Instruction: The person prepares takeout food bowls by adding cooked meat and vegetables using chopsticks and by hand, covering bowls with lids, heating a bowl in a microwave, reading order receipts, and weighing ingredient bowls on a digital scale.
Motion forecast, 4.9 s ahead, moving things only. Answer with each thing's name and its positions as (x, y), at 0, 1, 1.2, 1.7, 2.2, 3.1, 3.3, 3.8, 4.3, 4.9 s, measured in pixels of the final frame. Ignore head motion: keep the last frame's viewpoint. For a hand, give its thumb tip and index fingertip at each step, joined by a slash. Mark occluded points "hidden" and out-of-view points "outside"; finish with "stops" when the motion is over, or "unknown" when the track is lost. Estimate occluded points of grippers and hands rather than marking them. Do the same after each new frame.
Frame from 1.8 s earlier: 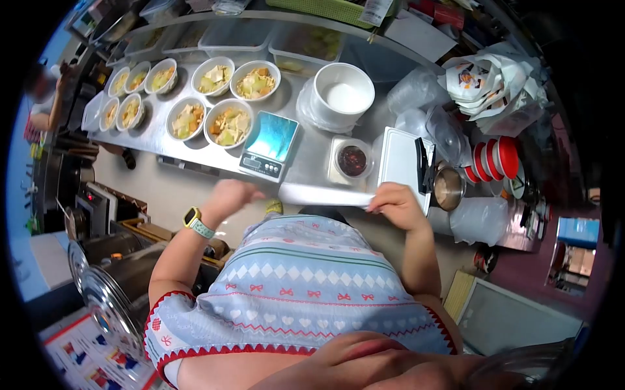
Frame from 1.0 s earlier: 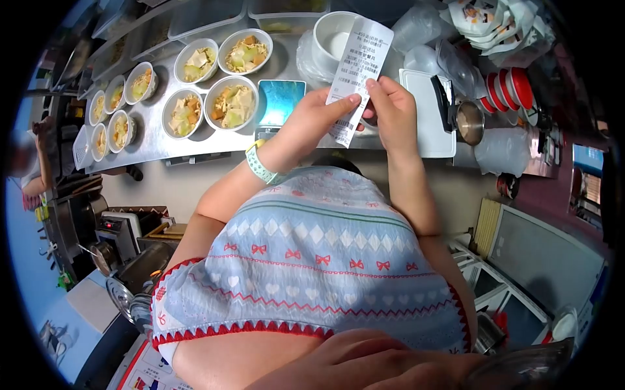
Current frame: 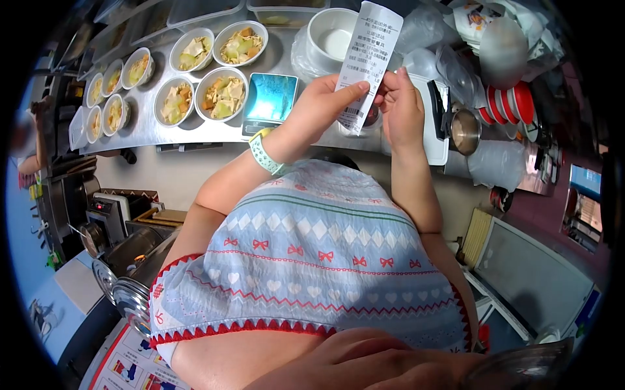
white paper order receipt: (367, 66) outside outside stops
white bowl of noodles, tofu and vegetables: (222, 95) (222, 95) (222, 95) (222, 95) (222, 95) (266, 89) stops
left hand: (366, 84)/(375, 90) outside outside (201, 342)/(211, 333) (178, 122)/(184, 122) (225, 124)/(230, 124) (230, 136)/(233, 135) (237, 156)/(238, 159) (258, 157)/(252, 152) (259, 116)/(261, 113)
right hand: (394, 72)/(367, 75) outside outside (277, 103)/(272, 103) (237, 103)/(241, 106) (301, 118)/(299, 124) (298, 130)/(298, 130) (337, 140)/(331, 135) (404, 164)/(397, 159) (467, 170)/(461, 169)

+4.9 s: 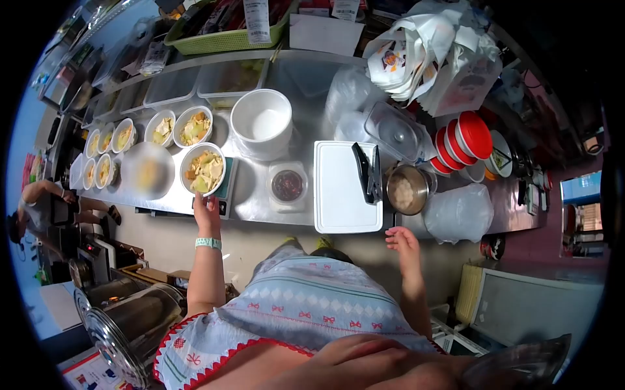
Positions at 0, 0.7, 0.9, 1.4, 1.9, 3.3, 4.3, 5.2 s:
white bowl of noodles, tofu and vegetables: (203, 170) (247, 194) (355, 237) (387, 256) (395, 254) (396, 255) (395, 253) (364, 256)
handful of pink meat pieces: (403, 194) (398, 198) (396, 198) (393, 200) (402, 191) (406, 243) (397, 244) (362, 245)
left hand: (197, 193)/(202, 190) (239, 232)/(235, 210) (334, 263)/(331, 243) (370, 275)/(371, 267) (377, 271)/(379, 264) (381, 272)/(383, 264) (379, 271)/(382, 263) (350, 282)/(348, 268)
right hand: (398, 231)/(391, 230) (405, 201)/(405, 191) (392, 195)/(391, 181) (389, 194)/(388, 189) (397, 190)/(398, 185) (400, 251)/(398, 241) (410, 239)/(401, 238) (405, 200)/(399, 194)

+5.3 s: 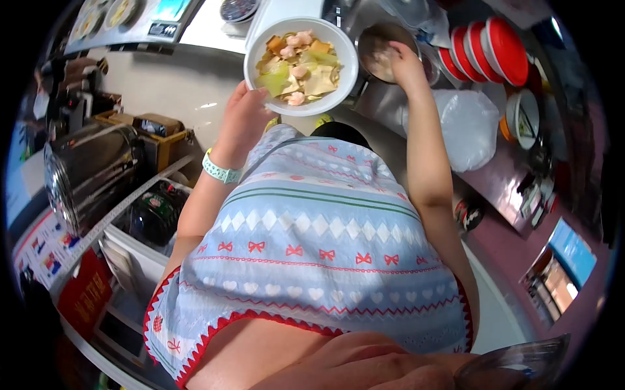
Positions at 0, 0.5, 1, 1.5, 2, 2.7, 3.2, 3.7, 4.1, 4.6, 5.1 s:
white bowl of noodles, tofu and vegetables: (301, 66) (192, 59) (123, 32) outside stops
handful of pink meat pieces: (297, 45) (180, 46) (115, 26) outside outside outside hidden hidden hidden hidden hidden
left hand: (260, 87)/(268, 74) (167, 94)/(176, 79) (106, 56)/(113, 49) (152, 1)/(155, 5) (99, 40)/(93, 41) unknown
right hand: (394, 53)/(391, 45) (391, 38)/(387, 27) (171, 2)/(178, 2) outside (176, 34)/(179, 18) (172, 36)/(179, 28) (166, 40)/(178, 22) outside unknown

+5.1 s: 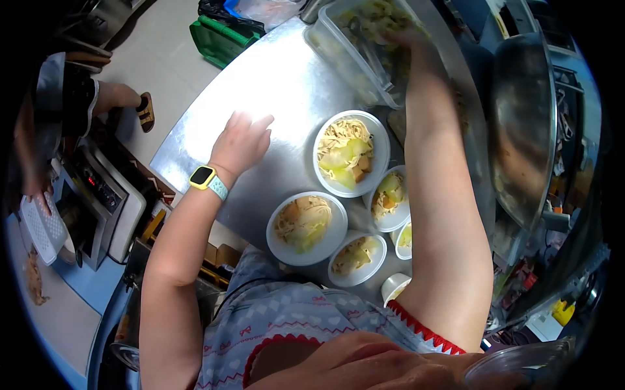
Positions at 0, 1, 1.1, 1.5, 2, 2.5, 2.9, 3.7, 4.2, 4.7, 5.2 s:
handful of pale green vegetable slices: hidden hidden hidden (398, 29) (397, 44) (401, 57) (402, 60) (437, 329) (430, 319) (434, 321) (436, 323)
right hand: (380, 31)/(400, 18) (388, 12)/(404, 11) (393, 8)/(405, 10) (418, 18)/(412, 18) (418, 26)/(414, 24) (417, 41)/(416, 39) (420, 49)/(418, 45) (440, 327)/(441, 323) (428, 320)/(434, 315) (434, 322)/(437, 316) (435, 324)/(437, 319)

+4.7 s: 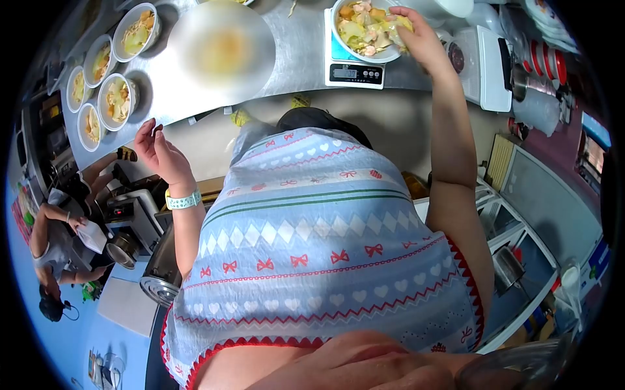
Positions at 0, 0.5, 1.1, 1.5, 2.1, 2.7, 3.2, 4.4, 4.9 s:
handful of pale green vegetable slices: (398, 27) (393, 22) (410, 18) (406, 24) (403, 28) (398, 30) (404, 27) (406, 19) (413, 19)
right hand: (398, 27)/(391, 13) (387, 23)/(380, 13) (402, 17)/(400, 10) (403, 20)/(398, 15) (396, 26)/(393, 21) (400, 35)/(393, 28) (400, 29)/(395, 19) (414, 25)/(407, 17) (422, 22)/(416, 14)

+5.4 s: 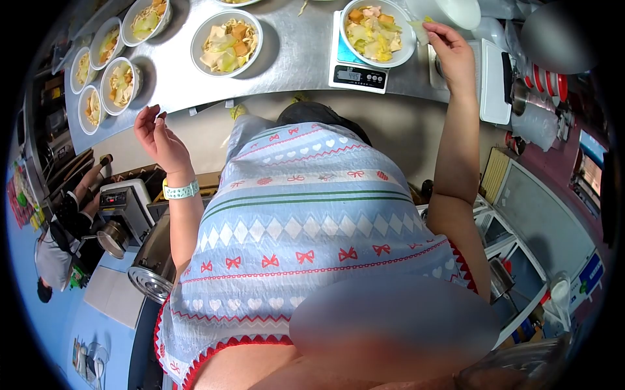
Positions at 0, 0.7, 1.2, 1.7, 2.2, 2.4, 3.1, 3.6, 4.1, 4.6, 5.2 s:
handful of pale green vegetable slices: (422, 29) (421, 45) (401, 27) (424, 36) (447, 48) (437, 54) (387, 41) (435, 47) (441, 54) (376, 41) (383, 39)
left hand: (157, 121)/(147, 109) (159, 121)/(150, 108) (163, 119)/(156, 105) (163, 124)/(154, 110) (167, 116)/(159, 102) (167, 114)/(158, 100) (162, 116)/(154, 102) (162, 115)/(154, 102) (164, 114)/(156, 100) (166, 114)/(155, 102) (163, 123)/(154, 112)
right hand: (430, 33)/(425, 24) (428, 30)/(425, 34) (397, 31)/(399, 27) (389, 17)/(391, 17) (456, 36)/(452, 36) (441, 43)/(436, 41) (379, 41)/(388, 36) (440, 29)/(432, 30) (448, 35)/(445, 39) (371, 41)/(373, 33) (377, 22)/(372, 27)

